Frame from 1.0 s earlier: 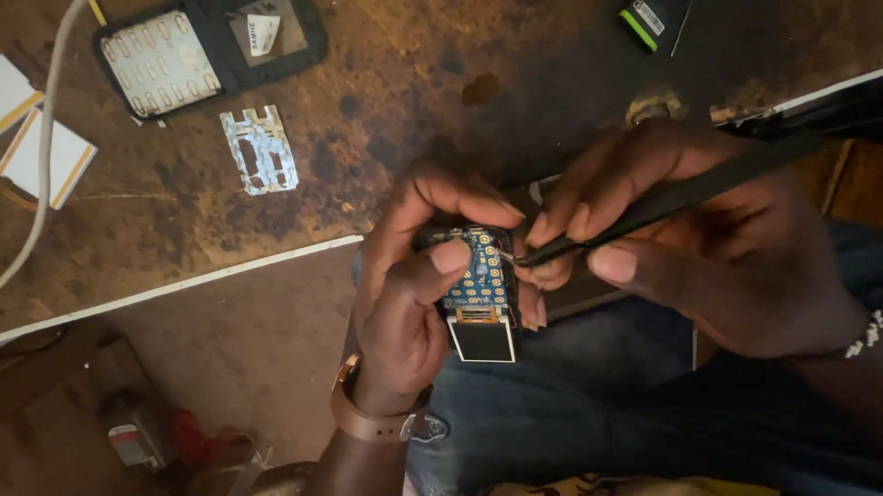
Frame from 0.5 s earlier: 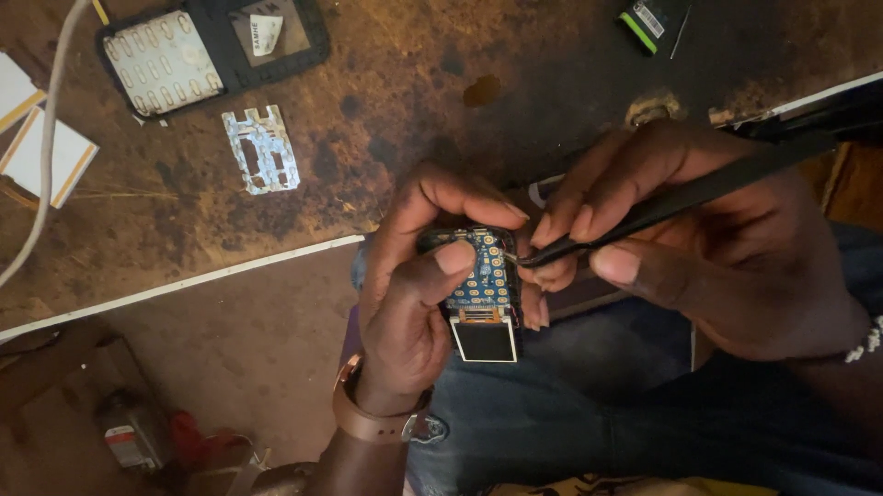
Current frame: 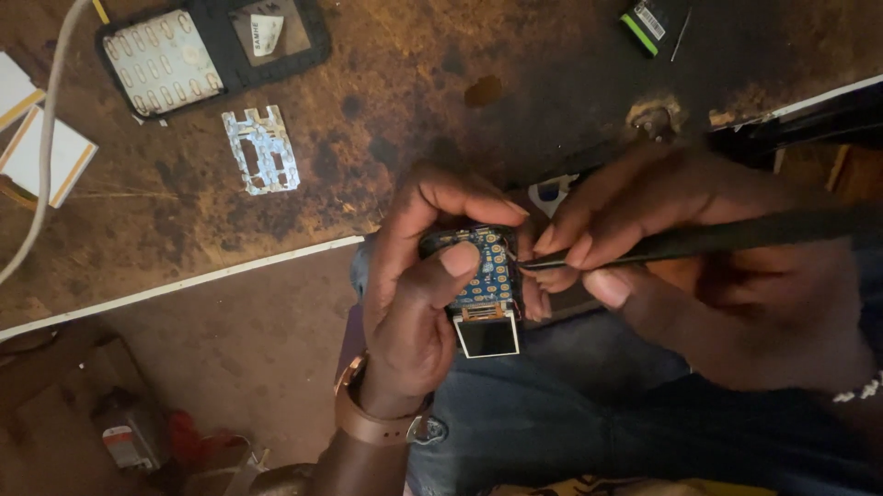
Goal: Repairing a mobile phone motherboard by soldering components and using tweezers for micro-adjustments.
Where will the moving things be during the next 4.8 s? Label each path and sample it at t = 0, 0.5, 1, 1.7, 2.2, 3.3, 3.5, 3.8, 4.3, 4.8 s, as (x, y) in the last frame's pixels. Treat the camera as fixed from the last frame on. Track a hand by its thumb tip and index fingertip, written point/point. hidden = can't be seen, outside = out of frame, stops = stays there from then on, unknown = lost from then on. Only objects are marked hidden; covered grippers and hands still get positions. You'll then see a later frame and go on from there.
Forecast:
opened mobile phone with blue circuit board and screen: (481, 292) (481, 294) (472, 297) (473, 290) (469, 247) (553, 200) (551, 213) (561, 218) (540, 205) (495, 91)
black curved tweezers: (697, 241) (703, 252) (731, 221) hidden hidden outside stops
left hand: (469, 242)/(505, 215) (462, 244)/(503, 214) (501, 255)/(503, 231) (481, 225)/(485, 228) (413, 211)/(436, 153) (528, 229)/(524, 172) (509, 210)/(530, 196) (525, 224)/(542, 217) (513, 222)/(509, 219) (356, 203)/(321, 168)
right hand: (599, 274)/(572, 247) (598, 283)/(571, 249) (657, 251)/(647, 218) outside (668, 24)/outside (613, 144)/(580, 109) (611, 155)/(570, 126) (595, 165)/(565, 137) (574, 180)/(539, 86) (572, 156)/(553, 89)

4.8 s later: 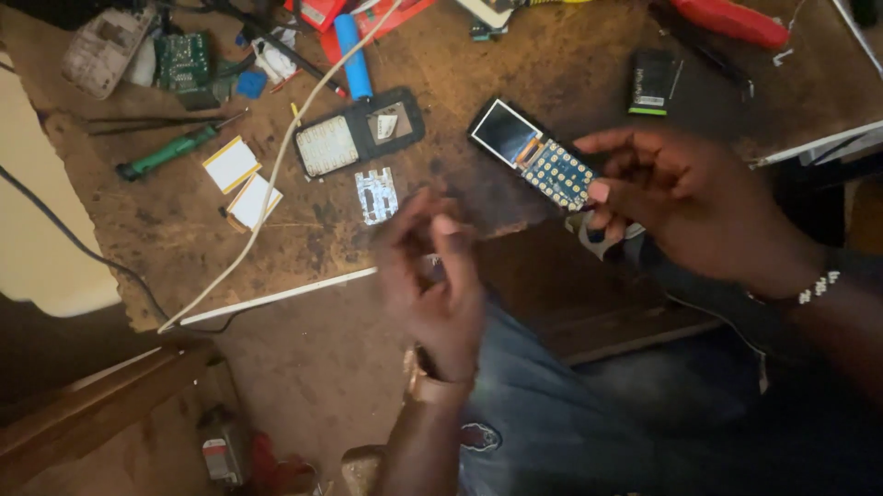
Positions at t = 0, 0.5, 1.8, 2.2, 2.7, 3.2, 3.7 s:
thin silver metal plate with cutouts: (377, 196) (381, 196) (388, 203) (421, 184) stops
left hand: (438, 225)/(419, 204) (408, 184)/(365, 178) (373, 193)/(375, 171) (432, 201)/(359, 162) outside outside outside
right hand: (589, 196)/(574, 151) (587, 188)/(579, 152) (602, 182)/(590, 155) (639, 233)/(625, 184) (747, 252)/(720, 198) (761, 306)/(730, 240) (743, 291)/(718, 233)

